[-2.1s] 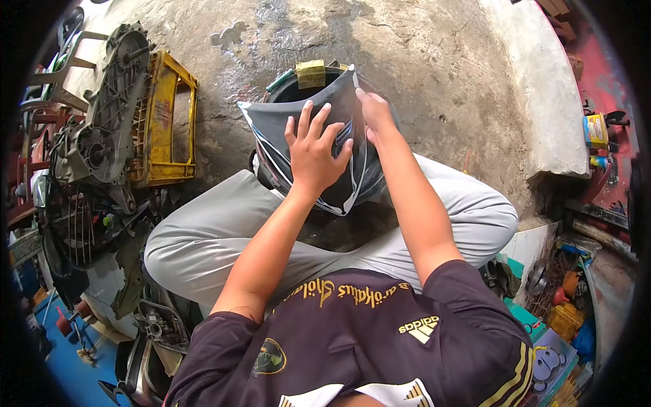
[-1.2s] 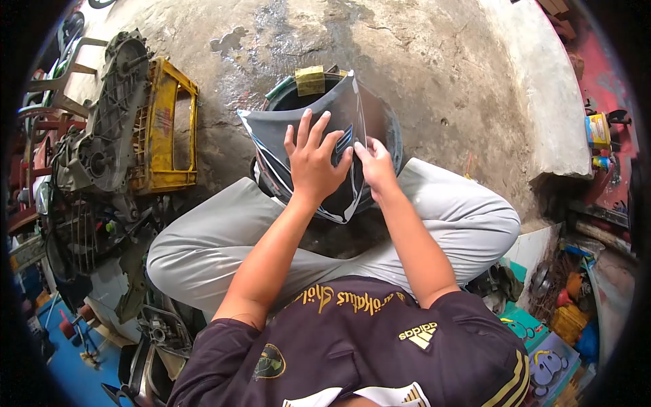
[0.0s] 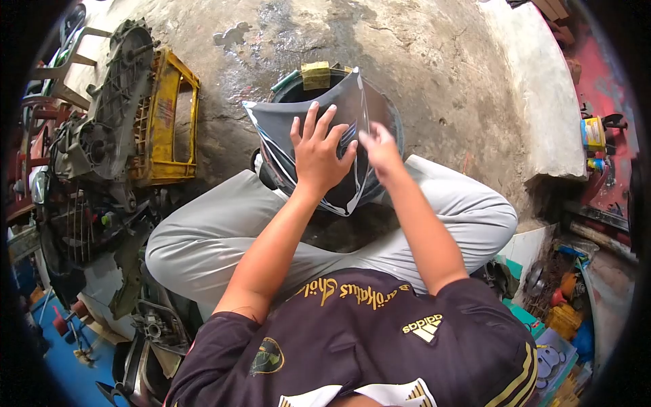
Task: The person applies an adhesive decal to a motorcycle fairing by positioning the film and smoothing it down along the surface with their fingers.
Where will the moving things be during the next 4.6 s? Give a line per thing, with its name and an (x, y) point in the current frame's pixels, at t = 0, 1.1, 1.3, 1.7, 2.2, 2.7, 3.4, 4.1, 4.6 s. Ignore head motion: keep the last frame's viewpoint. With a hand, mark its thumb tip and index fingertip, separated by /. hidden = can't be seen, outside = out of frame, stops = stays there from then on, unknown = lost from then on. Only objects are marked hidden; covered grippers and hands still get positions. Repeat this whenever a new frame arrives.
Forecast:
right hand: (358, 131)/(361, 123) (363, 128)/(373, 115) (364, 162)/(366, 159) (368, 147)/(367, 142) (369, 179)/(364, 172) (367, 180)/(365, 176) (363, 173)/(362, 169) (363, 160)/(360, 157) (362, 171)/(359, 168)

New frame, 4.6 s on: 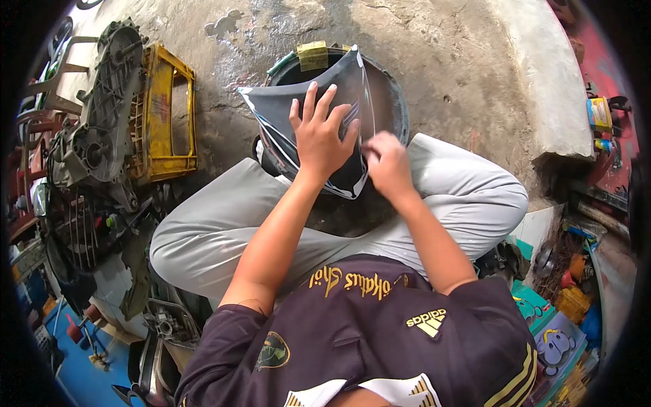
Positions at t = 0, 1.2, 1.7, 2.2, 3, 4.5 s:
right hand: (367, 151)/(364, 149) (365, 73)/(365, 72) (366, 107)/(364, 87) (370, 122)/(364, 100) (369, 93)/(362, 74) (368, 117)/(361, 94)

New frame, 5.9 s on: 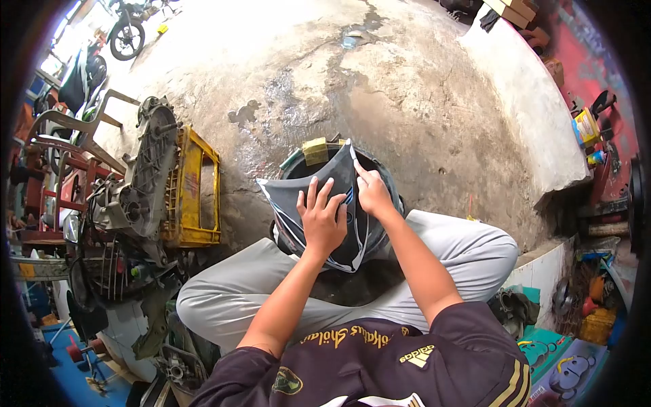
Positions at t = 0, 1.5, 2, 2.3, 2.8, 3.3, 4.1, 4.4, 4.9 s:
right hand: (359, 179)/(354, 161) (362, 212)/(356, 192) (360, 214)/(357, 194) (359, 176)/(354, 159) (360, 192)/(355, 172) (361, 207)/(356, 186) (360, 177)/(356, 158) (361, 216)/(355, 194) (360, 183)/(356, 164)

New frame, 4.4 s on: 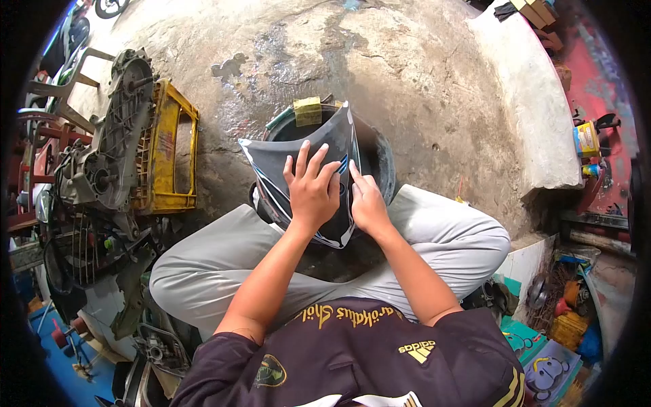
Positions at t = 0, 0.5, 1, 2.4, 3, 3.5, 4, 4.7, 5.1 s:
right hand: (354, 188)/(349, 163) (355, 151)/(352, 130) (355, 145)/(352, 123) (353, 160)/(352, 136) (353, 159)/(351, 135) (354, 142)/(351, 122) (352, 161)/(350, 140) (356, 149)/(351, 131) (355, 178)/(350, 158)

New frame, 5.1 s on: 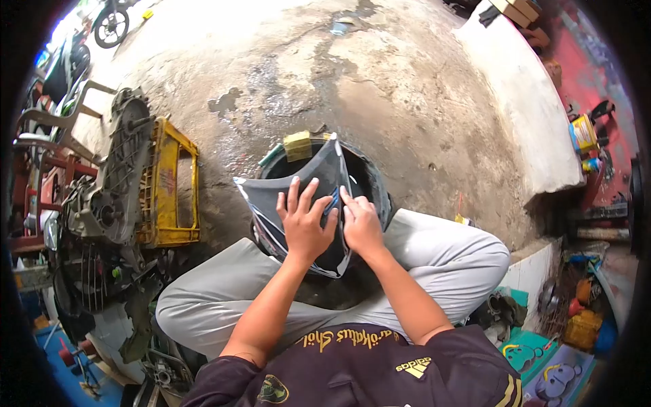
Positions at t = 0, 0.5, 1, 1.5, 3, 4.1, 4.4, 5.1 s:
right hand: (346, 209)/(341, 190) (348, 177)/(339, 160) (344, 175)/(340, 159) (346, 181)/(340, 163) (347, 208)/(342, 184) (346, 196)/(342, 173) (345, 183)/(342, 162) (346, 176)/(341, 157)

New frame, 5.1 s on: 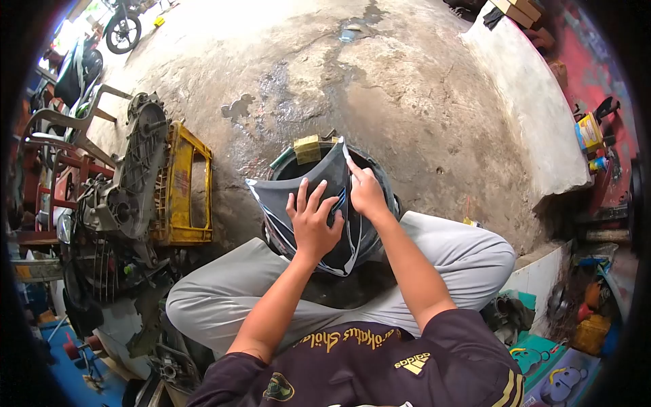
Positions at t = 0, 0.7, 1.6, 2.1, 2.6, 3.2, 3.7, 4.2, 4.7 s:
right hand: (353, 178)/(349, 159) (351, 190)/(347, 168) (353, 192)/(349, 171) (355, 206)/(350, 184) (356, 212)/(350, 190) (354, 210)/(350, 186) (355, 211)/(350, 187) (354, 194)/(350, 172) (352, 178)/(348, 158)

